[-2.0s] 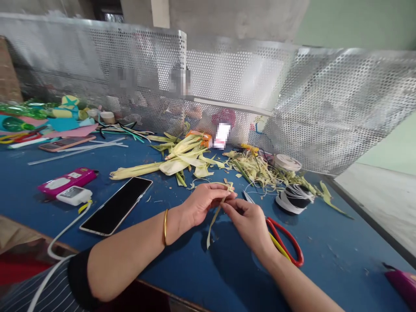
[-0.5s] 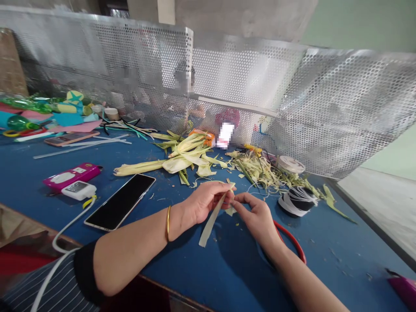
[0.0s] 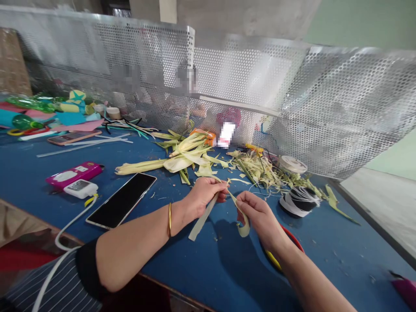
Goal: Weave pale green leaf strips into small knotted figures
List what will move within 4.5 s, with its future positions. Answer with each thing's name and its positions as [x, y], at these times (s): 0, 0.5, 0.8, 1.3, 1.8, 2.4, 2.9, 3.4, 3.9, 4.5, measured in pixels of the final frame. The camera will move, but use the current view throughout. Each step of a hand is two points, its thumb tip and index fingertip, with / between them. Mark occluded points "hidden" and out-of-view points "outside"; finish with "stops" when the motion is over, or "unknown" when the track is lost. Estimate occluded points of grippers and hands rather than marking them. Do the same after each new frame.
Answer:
knotted pale green leaf strips: [228, 190] [229, 188] [228, 190] [229, 190] [233, 196] [237, 215] [231, 206] [222, 192] [227, 196] [236, 197]
left hand: [229, 184]/[227, 188] [233, 187]/[229, 189] [231, 185]/[229, 190] [233, 183]/[230, 189] [238, 190]/[235, 199] [247, 218]/[242, 229] [237, 204]/[234, 212] [231, 185]/[232, 191] [240, 194]/[235, 198] [244, 197]/[241, 198]
right hand: [234, 198]/[239, 209] [237, 195]/[241, 205] [234, 199]/[241, 207] [236, 199]/[241, 207] [243, 194]/[239, 193] [236, 196]/[235, 206] [235, 211]/[232, 216] [217, 228]/[215, 219] [227, 214]/[219, 215] [239, 191]/[240, 202]

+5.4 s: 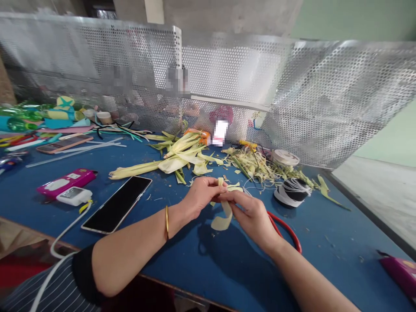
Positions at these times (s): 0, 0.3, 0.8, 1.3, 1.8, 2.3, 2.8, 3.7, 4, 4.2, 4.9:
knotted pale green leaf strips: [223, 191] [233, 193] [235, 192] [231, 192] [227, 191] [229, 190] [231, 191] [231, 203] [233, 206] [239, 215] [239, 210]
left hand: [230, 189]/[228, 188] [243, 200]/[236, 203] [236, 202]/[234, 204] [233, 194]/[232, 192] [230, 188]/[223, 185] [232, 188]/[226, 189] [234, 190]/[229, 192] [235, 207]/[229, 198] [238, 215]/[235, 210] [242, 225]/[243, 228] [244, 216]/[246, 216]
right hand: [230, 200]/[218, 200] [239, 187]/[243, 200] [237, 188]/[244, 202] [236, 186]/[239, 198] [244, 194]/[239, 191] [247, 183]/[253, 201] [238, 192]/[248, 210] [231, 192]/[233, 202] [233, 193]/[237, 200] [240, 185]/[245, 195] [251, 178]/[249, 176]

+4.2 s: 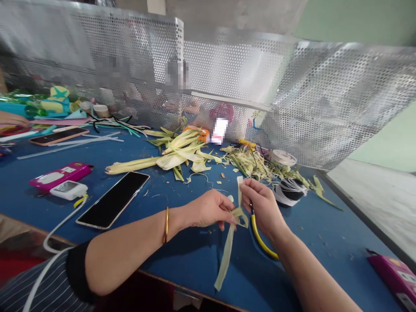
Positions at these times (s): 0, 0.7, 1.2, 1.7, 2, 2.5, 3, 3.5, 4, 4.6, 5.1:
knotted pale green leaf strips: [237, 213] [236, 208] [226, 186] [227, 186] [229, 187] [231, 191] [231, 192] [231, 193] [227, 188] stops
left hand: [238, 222]/[239, 225] [242, 214]/[243, 214] [232, 191]/[235, 188] [233, 188]/[228, 185] [233, 190]/[228, 184] [236, 195]/[228, 187] [235, 194]/[231, 194] [237, 199]/[231, 200] [229, 196]/[227, 194] [229, 193]/[231, 192] [226, 191]/[231, 190]
right hand: [239, 183]/[243, 193] [249, 177]/[247, 174] [230, 196]/[233, 201] [238, 185]/[239, 191] [235, 189]/[232, 185] [235, 187]/[235, 198] [236, 186]/[234, 195] [244, 183]/[241, 185] [223, 204]/[219, 206] [221, 216]/[221, 227] [218, 222]/[213, 230]

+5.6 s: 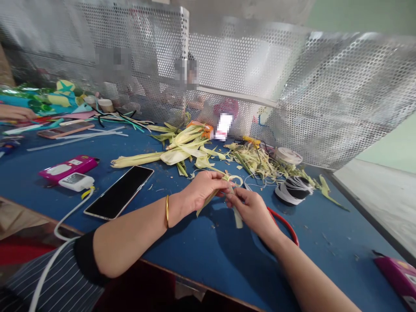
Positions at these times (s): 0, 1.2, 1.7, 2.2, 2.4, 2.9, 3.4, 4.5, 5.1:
knotted pale green leaf strips: [229, 186] [233, 192] [238, 205] [241, 210] [237, 195] [232, 184] [231, 185] [227, 183] [229, 186]
left hand: [233, 185]/[232, 183] [235, 189]/[233, 195] [241, 202]/[240, 210] [242, 208]/[242, 215] [238, 193]/[239, 198] [235, 189]/[234, 186] [235, 188]/[233, 186] [230, 181]/[228, 180] [234, 184]/[231, 186]
right hand: [227, 192]/[231, 205] [246, 184]/[241, 187] [231, 191]/[230, 193] [234, 187]/[236, 194] [244, 186]/[238, 184] [225, 202]/[222, 204] [228, 206]/[225, 213] [231, 194]/[233, 208] [239, 185]/[238, 196]

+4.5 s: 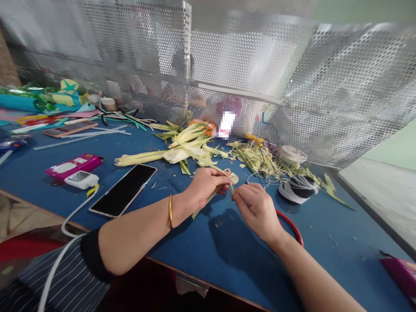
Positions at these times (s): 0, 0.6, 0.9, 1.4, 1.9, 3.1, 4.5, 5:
knotted pale green leaf strips: [231, 181] [232, 185] [234, 194] [241, 210] [241, 196] [234, 185] [231, 181] [237, 187]
left hand: [234, 180]/[232, 179] [238, 183]/[235, 184] [243, 190]/[238, 196] [246, 211]/[245, 217] [249, 188]/[244, 199] [236, 186]/[238, 184] [234, 180]/[234, 179] [238, 187]/[237, 188]
right hand: [235, 193]/[237, 206] [243, 184]/[242, 195] [245, 181]/[240, 186] [235, 188]/[239, 195] [249, 177]/[245, 183] [228, 200]/[222, 197] [236, 185]/[236, 184] [239, 182]/[242, 194]

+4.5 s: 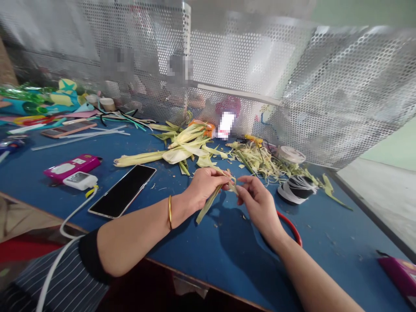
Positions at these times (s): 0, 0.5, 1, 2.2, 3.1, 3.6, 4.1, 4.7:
knotted pale green leaf strips: [231, 182] [236, 187] [235, 193] [240, 215] [224, 182] [227, 185] [232, 185] [236, 186]
left hand: [234, 180]/[233, 180] [237, 188]/[236, 189] [237, 196]/[236, 199] [248, 216]/[237, 225] [231, 171]/[232, 178] [239, 178]/[238, 184] [235, 178]/[238, 182] [239, 185]/[239, 182]
right hand: [235, 185]/[235, 185] [239, 183]/[241, 195] [249, 178]/[253, 192] [233, 188]/[235, 201] [226, 208]/[220, 204] [224, 205]/[212, 200] [243, 182]/[240, 190] [236, 180]/[236, 193]

